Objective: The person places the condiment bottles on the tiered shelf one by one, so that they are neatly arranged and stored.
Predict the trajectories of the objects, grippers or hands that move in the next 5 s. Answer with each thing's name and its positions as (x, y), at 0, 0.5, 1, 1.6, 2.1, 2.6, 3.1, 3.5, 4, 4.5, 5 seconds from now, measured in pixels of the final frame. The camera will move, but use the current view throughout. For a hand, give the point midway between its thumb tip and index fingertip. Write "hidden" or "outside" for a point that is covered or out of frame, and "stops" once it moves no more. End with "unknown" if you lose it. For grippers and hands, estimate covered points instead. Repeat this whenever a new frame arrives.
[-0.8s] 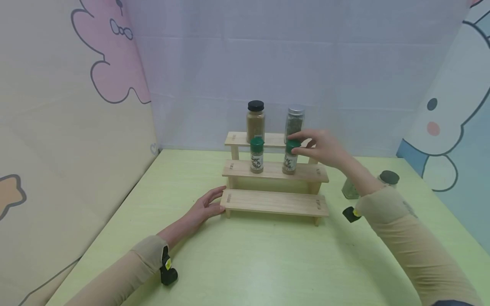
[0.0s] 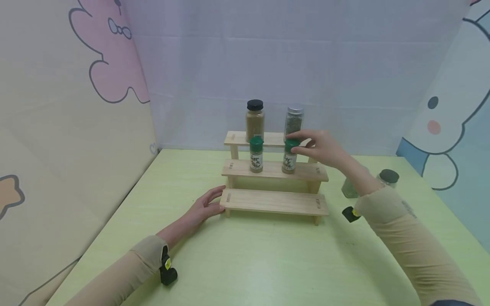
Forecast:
silver-lidded jar of green herbs: (351, 187) (351, 187) (351, 187) (351, 187) (351, 187) (351, 187) (354, 185) (356, 187) (356, 189) (352, 176) (318, 177)
right hand: (288, 145) (299, 140) (318, 138) (341, 148) (355, 159) (357, 169) (355, 176) (355, 178) (357, 178) (352, 167) (318, 167)

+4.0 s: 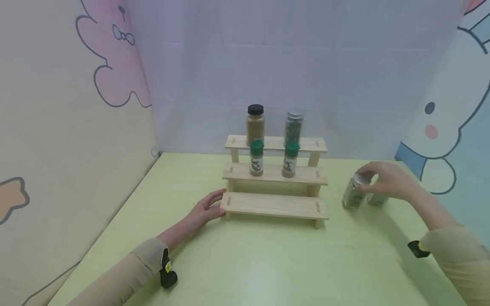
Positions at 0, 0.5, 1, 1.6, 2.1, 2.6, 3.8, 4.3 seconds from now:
silver-lidded jar of green herbs: (355, 192) (351, 179) (318, 180) (280, 186) (263, 188) (257, 193) stops
right hand: (356, 182) (351, 171) (318, 171) (277, 178) (259, 181) (253, 184) (253, 182) (275, 173)

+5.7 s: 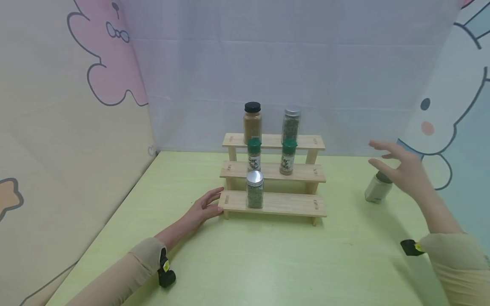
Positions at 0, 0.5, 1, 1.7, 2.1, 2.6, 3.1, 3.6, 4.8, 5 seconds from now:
black-lidded jar of pale powder: (378, 187) (378, 187) (378, 187) (378, 187) (379, 186) (380, 182) (374, 170) (356, 169) (309, 185) (303, 187)
right hand: (369, 152) (383, 162) (383, 173) (380, 176) (380, 176) (382, 171) (375, 160) (358, 158) (306, 174) (300, 176)

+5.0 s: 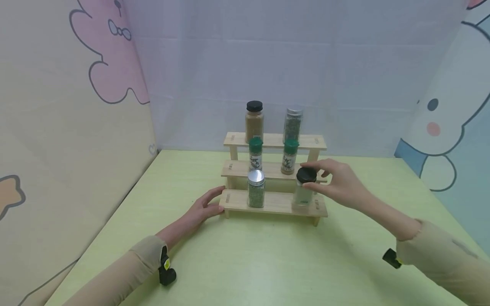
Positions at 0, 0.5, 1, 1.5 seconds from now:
black-lidded jar of pale powder: (304, 189) (294, 192) (289, 191) (289, 192)
right hand: (302, 176) (290, 182) stops

